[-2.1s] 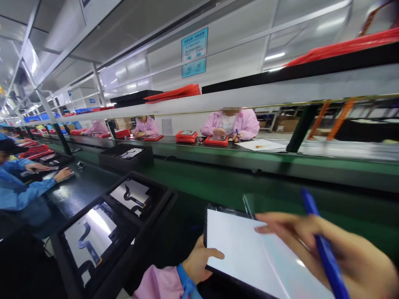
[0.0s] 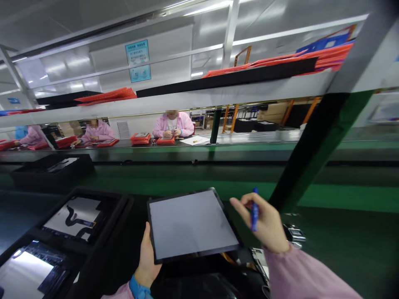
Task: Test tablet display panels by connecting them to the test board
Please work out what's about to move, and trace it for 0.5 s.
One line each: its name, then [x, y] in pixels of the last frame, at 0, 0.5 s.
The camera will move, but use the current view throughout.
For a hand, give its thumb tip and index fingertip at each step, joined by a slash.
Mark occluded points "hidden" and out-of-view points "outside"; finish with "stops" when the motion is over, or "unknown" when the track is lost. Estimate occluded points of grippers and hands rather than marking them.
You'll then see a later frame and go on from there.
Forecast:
blue pen: [255, 210] [198, 260]
clear protective film: [190, 223] [197, 228]
right hand: [232, 199]/[242, 206] [198, 252]/[183, 252]

